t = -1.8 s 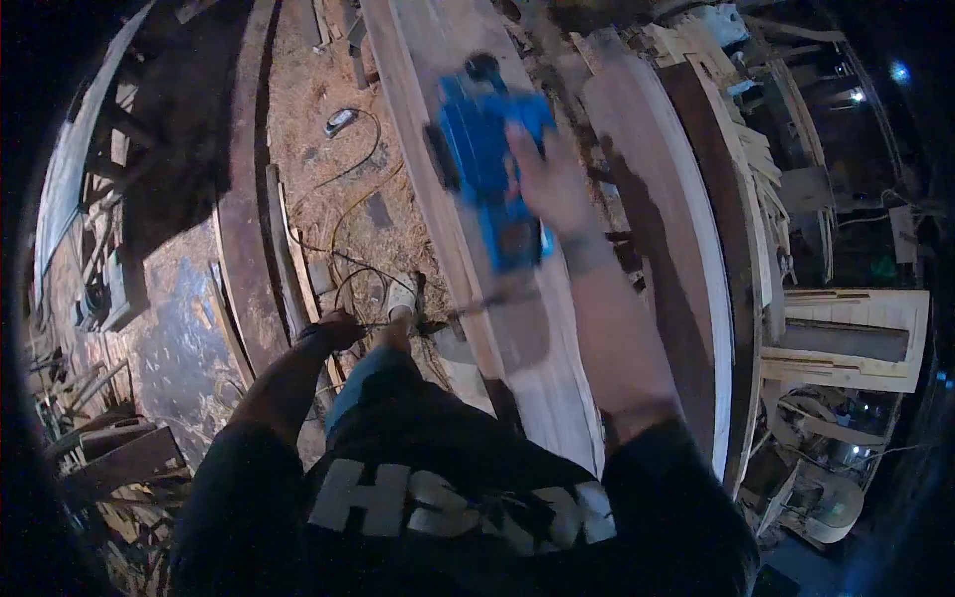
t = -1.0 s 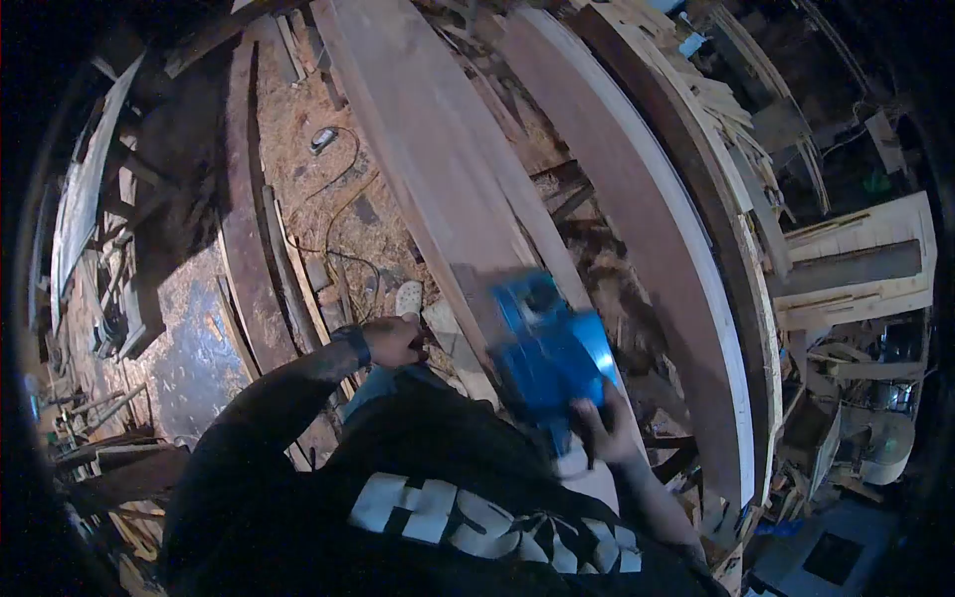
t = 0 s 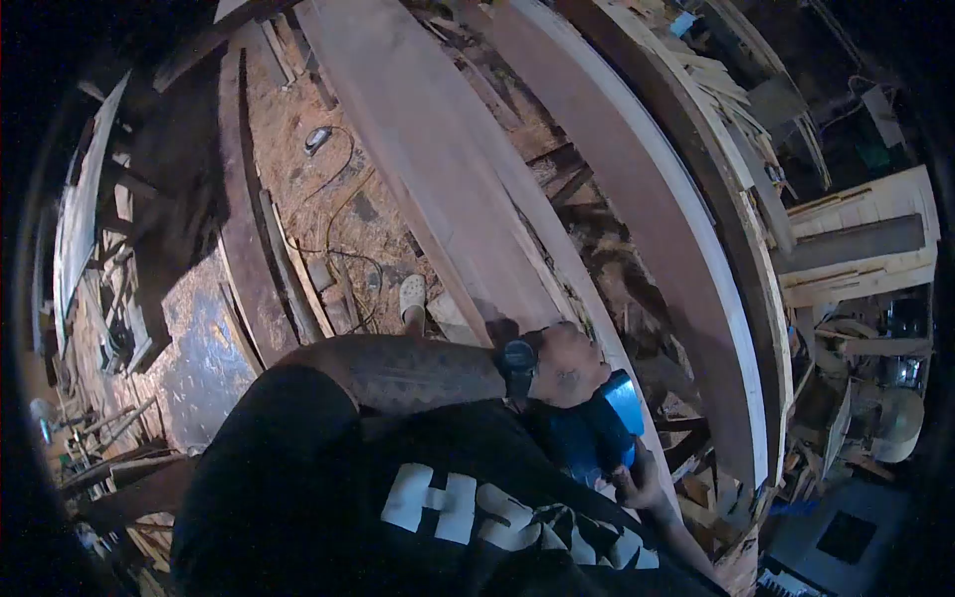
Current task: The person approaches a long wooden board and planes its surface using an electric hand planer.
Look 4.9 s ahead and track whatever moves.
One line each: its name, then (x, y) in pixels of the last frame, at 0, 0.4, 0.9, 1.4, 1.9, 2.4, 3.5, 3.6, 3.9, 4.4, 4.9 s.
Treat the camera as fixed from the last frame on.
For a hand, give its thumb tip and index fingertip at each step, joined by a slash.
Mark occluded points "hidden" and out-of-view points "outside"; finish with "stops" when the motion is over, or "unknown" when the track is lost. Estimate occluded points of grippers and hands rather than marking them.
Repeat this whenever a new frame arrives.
blue electric hand planer: (594, 425) (489, 264) (475, 213) (592, 380) (421, 105) (559, 282) (401, 23) (402, 26) (477, 112) (623, 362) (476, 108)
black power cord: (416, 302) (394, 287) (370, 269) (384, 348) (370, 270) hidden (429, 137) (428, 137) (462, 259) hidden hidden
left hand: (591, 381)/(588, 367) (464, 198)/(446, 166) (369, 160)/(361, 159) (361, 340)/(359, 338) (349, 272)/(356, 268) (398, 147)/(390, 138) (400, 155)/(385, 151) (401, 154)/(386, 150) (402, 156)/(392, 146) (406, 152)/(412, 155) (410, 158)/(398, 160)
right hand: (616, 463)/(620, 433) (500, 281)/(513, 270) (483, 193)/(498, 195) (622, 436)/(624, 409) (413, 66)/(428, 83) (591, 322)/(589, 305) outside/(400, 5) outside/(402, 7) (498, 87)/(501, 103) (654, 417)/(663, 383) (469, 70)/(480, 84)

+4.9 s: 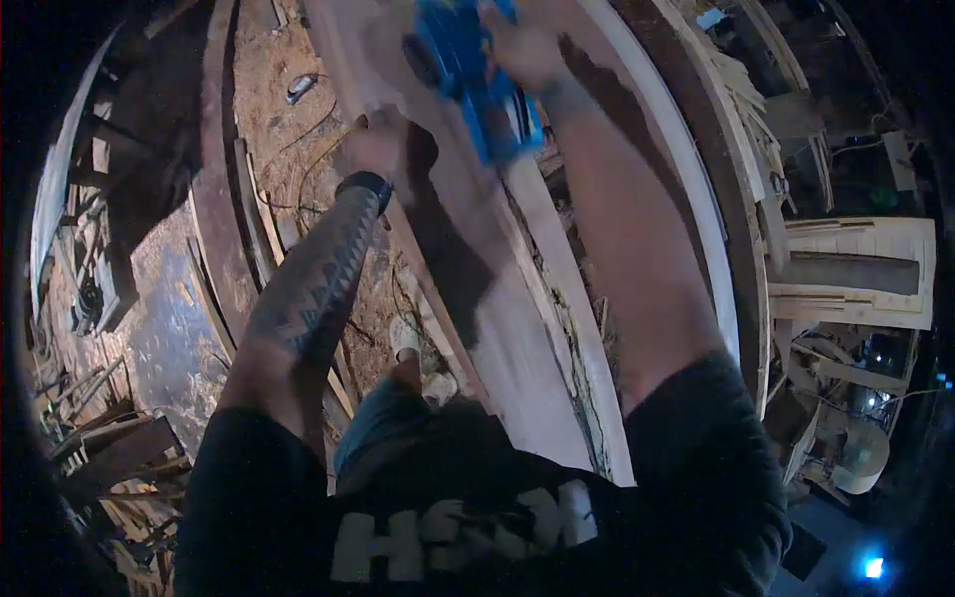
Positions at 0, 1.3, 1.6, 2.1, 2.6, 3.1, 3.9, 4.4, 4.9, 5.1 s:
blue electric hand planer: (475, 67) (444, 292) (376, 89) (490, 364) (576, 520) (441, 264) (591, 560) (551, 516) (520, 439) (565, 533)
black power cord: hidden hidden (391, 286) (399, 349) (463, 409) (445, 318) (488, 424) (471, 416) (444, 400) (476, 438)
left hand: (390, 118)/(377, 118) (374, 226)/(355, 192) (341, 351)/(333, 335) (362, 367)/(359, 362) (376, 439)/(378, 431) (343, 421)/(343, 415) (389, 444)/(386, 438) (376, 456)/(379, 450) (372, 470)/(376, 464) (393, 485)/(391, 478)
right hand: (472, 20)/(484, 38) (466, 285)/(475, 277) (365, 39)/(392, 47) (514, 369)/(516, 342) (590, 558)/(603, 531) (420, 214)/(448, 230) (599, 592)/(604, 575) (559, 528)/(568, 499) (527, 436)/(540, 411) (573, 541)/(580, 516)

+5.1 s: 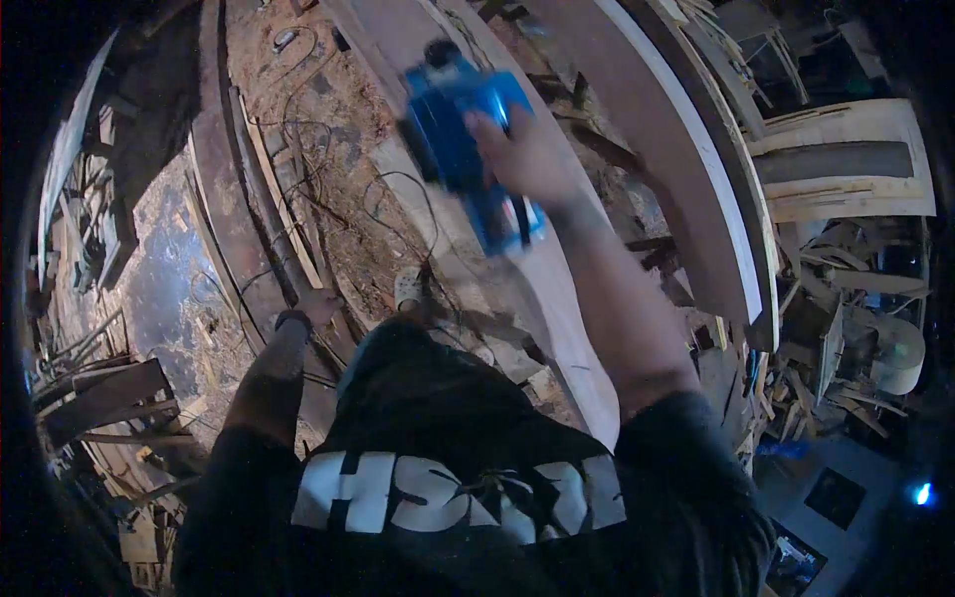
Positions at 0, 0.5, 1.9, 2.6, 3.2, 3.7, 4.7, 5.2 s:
blue electric hand planer: (470, 142) (610, 405) (637, 465) (535, 198) (650, 480) (636, 431) (663, 480) (673, 394)
black power cord: (430, 246) (498, 335) hidden (505, 320) (540, 434) (536, 432) (551, 456) (526, 410)
left hand: (336, 306)/(337, 303) (367, 345)/(369, 340) (642, 451)/(646, 436) (454, 281)/(444, 268) (522, 455)/(510, 451) (523, 431)/(527, 408) (536, 418)/(529, 402) (558, 350)/(527, 328)
right hand: (471, 121)/(492, 132) (628, 460)/(638, 429) (639, 495)/(647, 467) (547, 143)/(554, 134) (661, 520)/(670, 496) (650, 444)/(652, 415) (674, 516)/(684, 494) (687, 403)/(685, 388)

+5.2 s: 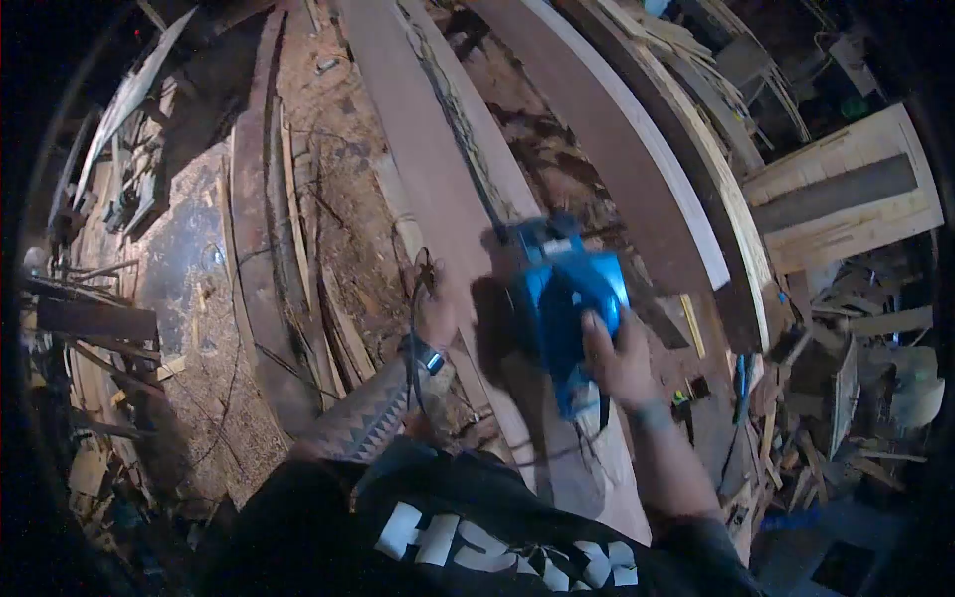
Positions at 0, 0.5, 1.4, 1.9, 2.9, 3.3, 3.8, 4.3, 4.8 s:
blue electric hand planer: (570, 310) (458, 86) (606, 413) (484, 113) (443, 67) (556, 303) (612, 534) (514, 313) (600, 504)
black power cord: (415, 343) (476, 248) (454, 420) (400, 223) (402, 191) (418, 424) (528, 547) (458, 415) (623, 526)
left hand: (447, 268)/(430, 257) (443, 213)/(424, 206) (413, 321)/(411, 326) (371, 92)/(369, 95) (364, 84)/(370, 89) (418, 311)/(406, 295) (527, 526)/(509, 516) (451, 321)/(446, 325) (614, 461)/(599, 439)
right hand: (588, 318)/(593, 312) (454, 35)/(466, 53) (635, 461)/(629, 440) (507, 92)/(512, 108) (444, 24)/(457, 39) (589, 323)/(582, 311) (630, 579)/(635, 552) (525, 266)/(526, 270) (615, 518)/(613, 508)

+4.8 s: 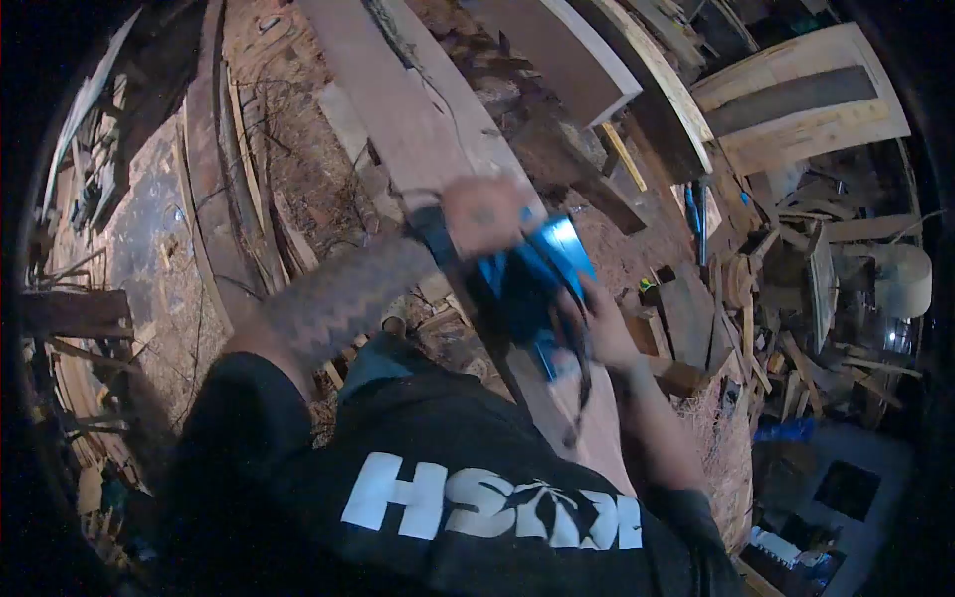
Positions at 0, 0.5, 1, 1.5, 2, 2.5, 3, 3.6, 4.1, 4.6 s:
blue electric hand planer: (534, 284) (565, 326) (414, 96) (605, 416) (586, 372) (363, 86) (398, 162) (511, 348) (355, 98) (494, 278)
black power cord: (575, 321) (571, 386) (416, 297) (429, 342) (438, 371) (361, 279) (387, 332) (398, 302) (367, 284) (409, 361)
left hand: (535, 222)/(516, 206) (549, 308)/(551, 258) (360, 281)/(361, 267) (567, 360)/(565, 350) (426, 353)/(418, 346) (325, 331)/(313, 331) (340, 343)/(335, 337) (394, 377)/(385, 368) (335, 341)/(326, 340) (355, 345)/(351, 335)
right hand: (556, 296)/(553, 291) (581, 350)/(578, 338) (389, 66)/(404, 63) (599, 425)/(593, 407) (588, 405)/(587, 389) (365, 41)/(376, 56) (407, 130)/(415, 148) (537, 391)/(542, 364) (352, 41)/(366, 57) (511, 282)/(516, 294)

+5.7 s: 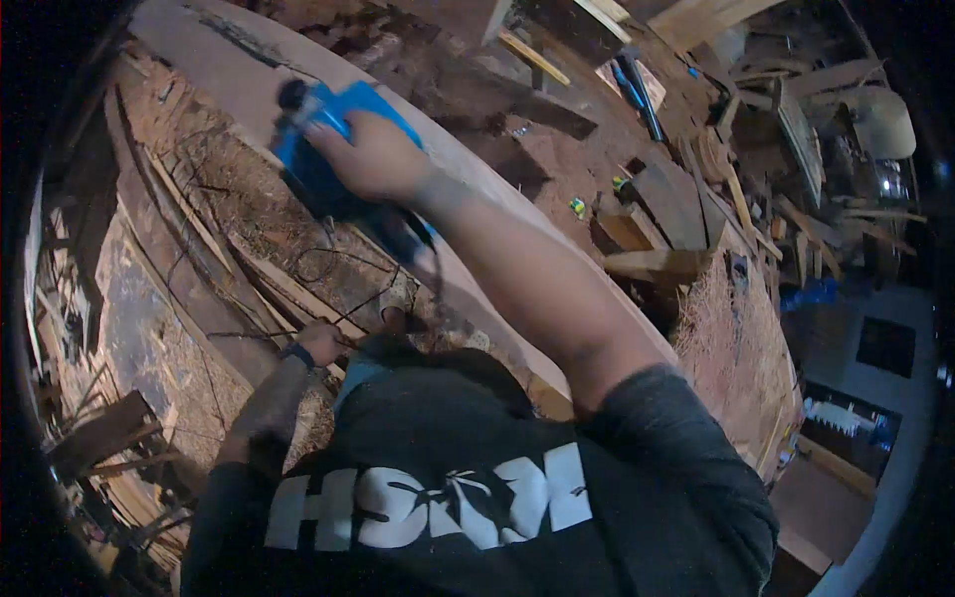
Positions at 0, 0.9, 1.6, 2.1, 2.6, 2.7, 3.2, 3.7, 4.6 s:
blue electric hand planer: (349, 161) (685, 416) (440, 206) (443, 181) (759, 440) (755, 449) (737, 436) (718, 445) (661, 530)
black power cord: (380, 336) (583, 405) (466, 383) (433, 352) (569, 405) (580, 413) (665, 385) (643, 371) (542, 483)
left hand: (338, 344)/(334, 342) (536, 369)/(529, 357) (382, 341)/(368, 343) (350, 348)/(350, 332) (527, 374)/(534, 360) (546, 375)/(558, 365) (612, 404)/(599, 391) (584, 381)/(573, 363) (500, 491)/(511, 480)
right hand: (311, 131)/(338, 140) (707, 448)/(698, 435) (432, 171)/(450, 179) (407, 154)/(418, 140) (701, 397)/(696, 379) (716, 407)/(708, 399) (730, 422)/(725, 424) (720, 423)/(715, 424) (248, 461)/(235, 456)

